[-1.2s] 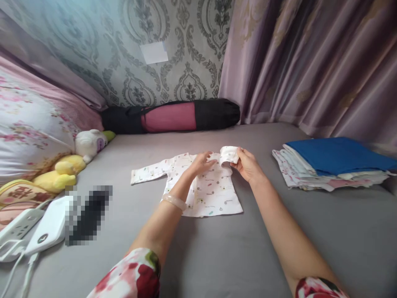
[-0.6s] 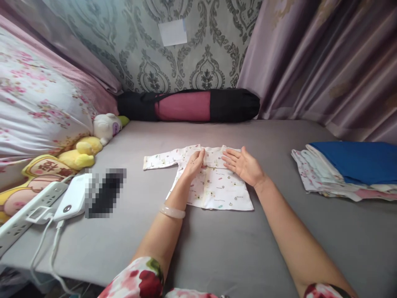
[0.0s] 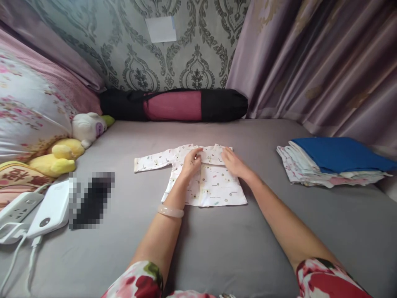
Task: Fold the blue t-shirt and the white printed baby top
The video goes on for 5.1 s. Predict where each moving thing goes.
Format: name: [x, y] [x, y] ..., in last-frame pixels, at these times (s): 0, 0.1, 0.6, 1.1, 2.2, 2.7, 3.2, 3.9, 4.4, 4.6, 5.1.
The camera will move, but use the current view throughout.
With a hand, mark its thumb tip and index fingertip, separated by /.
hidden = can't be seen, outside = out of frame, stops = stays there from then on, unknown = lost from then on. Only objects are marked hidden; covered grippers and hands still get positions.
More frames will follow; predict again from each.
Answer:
left hand: [198, 157]/[203, 149] [198, 158]/[203, 149] [197, 161]/[200, 154] [197, 160]/[199, 155] [197, 161]/[200, 158] [197, 161]/[199, 159] [194, 161]/[198, 160] [191, 167]/[195, 164] [184, 163]/[187, 161] [184, 162]/[186, 161] [168, 157]/[171, 155]
right hand: [222, 153]/[221, 149] [211, 158]/[213, 151] [206, 162]/[210, 153] [219, 158]/[225, 151] [207, 187]/[211, 172] [219, 177]/[221, 174] [214, 154]/[222, 147] [207, 153]/[215, 147] [192, 154]/[198, 147] [192, 155]/[198, 147] [187, 155]/[190, 145]

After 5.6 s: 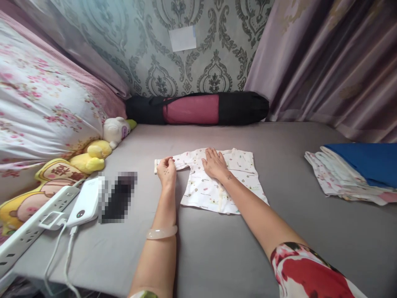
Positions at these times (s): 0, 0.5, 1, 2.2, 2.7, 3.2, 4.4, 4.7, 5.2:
right hand: [203, 159]/[207, 150] [204, 156]/[207, 149] [211, 155]/[214, 149] [217, 158]/[222, 151] [205, 159]/[202, 156] [192, 163]/[195, 155] [227, 158]/[223, 155] [232, 160]/[232, 150] [236, 161]/[238, 154]

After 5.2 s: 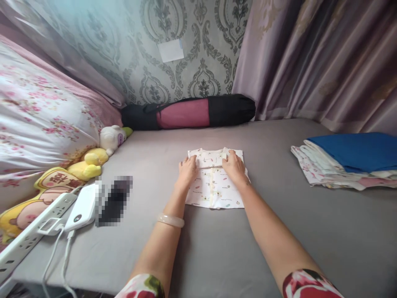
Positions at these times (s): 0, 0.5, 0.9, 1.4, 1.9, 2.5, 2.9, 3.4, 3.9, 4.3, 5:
left hand: [193, 166]/[198, 157] [208, 160]/[209, 154] [210, 160]/[207, 153] [204, 158]/[198, 153] [204, 155]/[199, 151] [208, 159]/[200, 153] [211, 160]/[208, 153] [208, 172]/[207, 161] [200, 183]/[201, 173] [205, 191]/[210, 187] [204, 184]/[204, 178]
right hand: [226, 159]/[229, 152] [213, 163]/[211, 154] [212, 164]/[211, 156] [213, 162]/[216, 154] [215, 160]/[218, 153] [224, 158]/[230, 153] [215, 161]/[215, 154] [216, 175]/[216, 164] [227, 185]/[227, 172] [226, 188]/[223, 175] [219, 178]/[217, 168]

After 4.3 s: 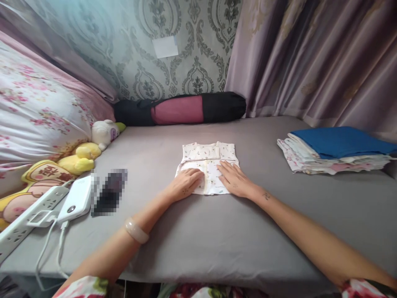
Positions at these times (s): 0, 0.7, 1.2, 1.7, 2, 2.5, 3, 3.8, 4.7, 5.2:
white printed baby top: [209, 169] [209, 169] [209, 169] [210, 167] [210, 167] [209, 166] [210, 170] [212, 160] [213, 157] [210, 158]
left hand: [200, 179]/[205, 176] [199, 174]/[199, 169] [206, 193]/[207, 193] [205, 184]/[206, 185] [210, 188]/[209, 182] [206, 185]/[210, 183] [203, 192]/[204, 196] [201, 153]/[201, 154] [200, 142]/[200, 140] [198, 155]/[194, 159]
right hand: [219, 177]/[217, 166] [213, 168]/[211, 160] [215, 195]/[213, 193] [215, 188]/[214, 189] [214, 181]/[214, 186] [247, 184]/[230, 176] [255, 191]/[234, 187] [240, 155]/[237, 154] [238, 149]/[237, 148] [208, 153]/[210, 147]

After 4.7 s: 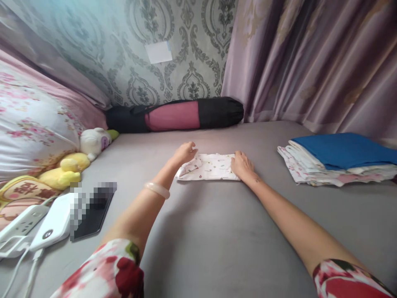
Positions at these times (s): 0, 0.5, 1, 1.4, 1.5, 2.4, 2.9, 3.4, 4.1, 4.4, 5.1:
left hand: [195, 151]/[195, 149] [193, 167]/[189, 170] [179, 161]/[177, 164] [177, 162]/[174, 161] [180, 160]/[180, 158] [190, 156]/[192, 156] [201, 163]/[201, 160] [199, 165]/[195, 157] [187, 163]/[180, 157] [186, 164]/[180, 158] [189, 163]/[187, 158]
right hand: [236, 158]/[235, 157] [204, 164]/[207, 156] [204, 164]/[208, 156] [205, 163]/[209, 157] [210, 159]/[210, 157] [222, 155]/[220, 157] [208, 162]/[208, 156] [211, 164]/[213, 155] [224, 161]/[230, 154] [225, 161]/[231, 155] unknown

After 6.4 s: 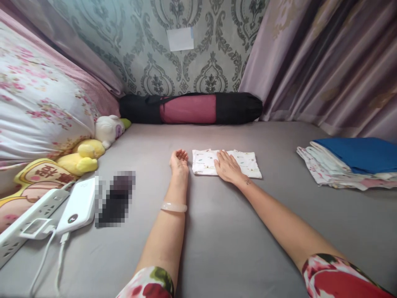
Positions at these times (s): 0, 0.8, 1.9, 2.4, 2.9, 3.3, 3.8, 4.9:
left hand: [177, 151]/[180, 151] [178, 152]/[180, 151] [175, 153]/[177, 152] [193, 146]/[193, 145] [215, 163]/[217, 161] [222, 163]/[223, 158] [223, 162]/[223, 158] [206, 153]/[206, 152]

